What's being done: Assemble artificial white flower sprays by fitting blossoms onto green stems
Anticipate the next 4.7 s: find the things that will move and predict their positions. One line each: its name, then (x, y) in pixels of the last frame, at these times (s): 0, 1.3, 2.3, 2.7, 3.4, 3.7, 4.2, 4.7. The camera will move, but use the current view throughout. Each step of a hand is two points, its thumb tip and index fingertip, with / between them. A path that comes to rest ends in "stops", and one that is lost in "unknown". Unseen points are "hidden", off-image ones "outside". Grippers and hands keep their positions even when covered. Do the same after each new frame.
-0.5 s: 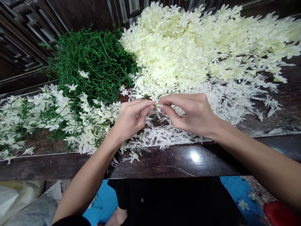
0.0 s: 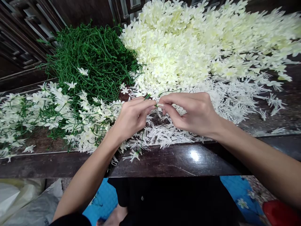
green stem with white blossoms: (156, 105) (154, 97) hidden hidden hidden hidden hidden hidden
branched green stem: hidden hidden hidden hidden (85, 62) (130, 81) (140, 86) (151, 93)
thin curved green stem: (169, 91) hidden hidden hidden hidden (171, 87) (175, 73) (159, 91)
left hand: (152, 107)/(159, 109) (148, 99)/(150, 97) outside (114, 85)/(119, 78) (92, 61)/(88, 55) (124, 78)/(119, 68) (139, 88)/(140, 78) (149, 89)/(147, 83)
right hand: (163, 103)/(155, 111) (161, 98)/(158, 99) (170, 82)/(181, 104) (167, 85)/(183, 104) (174, 82)/(175, 89) (171, 90)/(168, 89) (180, 70)/(177, 69) (160, 100)/(158, 94)

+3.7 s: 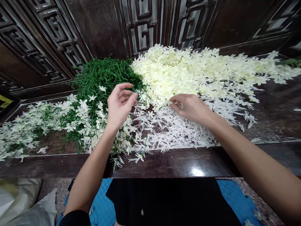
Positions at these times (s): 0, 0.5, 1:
branched green stem: (140, 97) (147, 101) (155, 106)
thin curved green stem: (170, 102) (172, 93) (161, 105)
left hand: (136, 94)/(133, 88) (147, 102)/(147, 95) (154, 103)/(152, 99)
right hand: (170, 105)/(167, 104) (175, 91)/(174, 90) (161, 111)/(160, 107)

